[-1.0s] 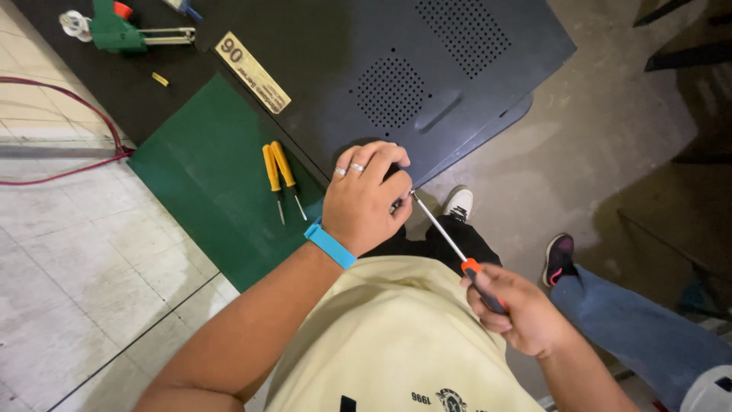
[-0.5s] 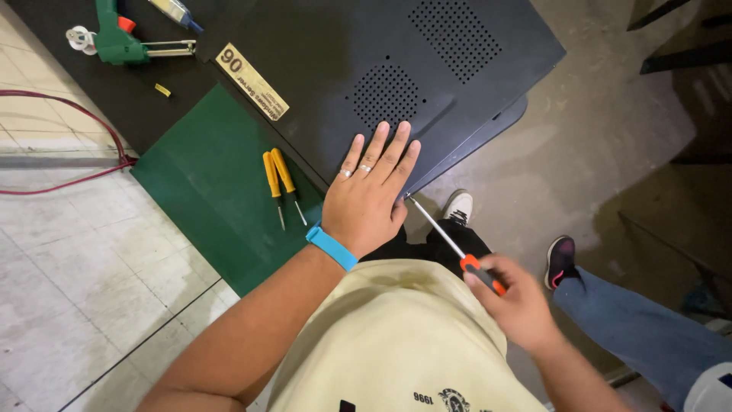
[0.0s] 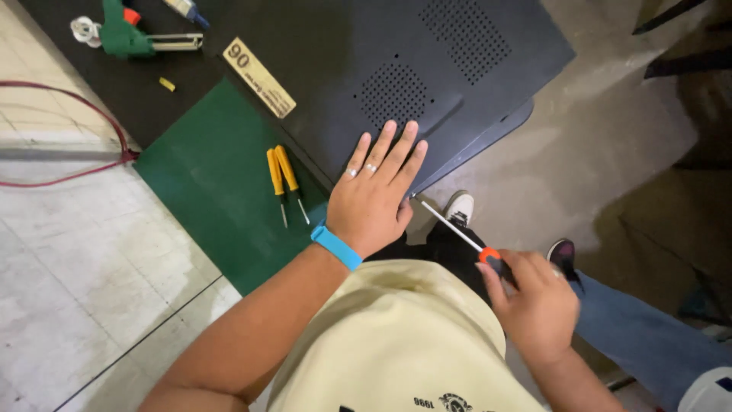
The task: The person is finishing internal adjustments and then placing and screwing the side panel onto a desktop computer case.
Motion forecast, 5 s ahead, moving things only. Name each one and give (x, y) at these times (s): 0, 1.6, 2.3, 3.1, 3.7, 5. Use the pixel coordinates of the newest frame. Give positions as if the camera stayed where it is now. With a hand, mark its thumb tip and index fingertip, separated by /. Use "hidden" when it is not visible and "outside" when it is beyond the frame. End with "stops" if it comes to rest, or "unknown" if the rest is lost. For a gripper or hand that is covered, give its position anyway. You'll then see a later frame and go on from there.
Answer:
orange and black screwdriver: (479, 248) (456, 268) (466, 250) (471, 259) stops
right hand: (483, 264)/(493, 257) (468, 259)/(440, 281) (468, 265)/(468, 261) (478, 281)/(485, 272) (479, 274)/(489, 274) (475, 267)/(478, 268)

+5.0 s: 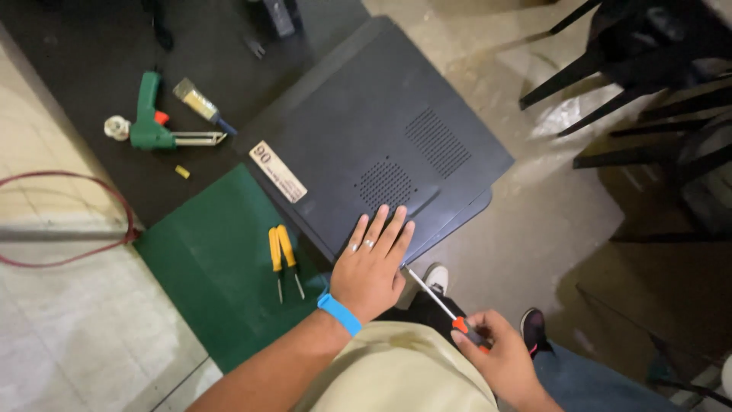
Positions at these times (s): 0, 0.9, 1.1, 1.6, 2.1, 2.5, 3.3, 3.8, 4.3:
orange and black screwdriver: (452, 317) (443, 323) (449, 316) (453, 314) (470, 315) (581, 193) (505, 152) (520, 139) (380, 209)
left hand: (395, 268)/(411, 224) (395, 268)/(412, 224) (396, 267)/(412, 223) (397, 267)/(412, 223) (396, 264)/(410, 222) (412, 256)/(416, 220) (389, 272)/(301, 245) (348, 277)/(309, 251) (406, 257)/(391, 237)
right hand: (457, 328)/(459, 330) (454, 322)/(443, 344) (451, 335)/(461, 334) (455, 324)/(454, 329) (479, 316)/(486, 339) (554, 184)/(562, 201) (487, 157)/(492, 158) (501, 143)/(505, 148) (379, 235)/(351, 239)

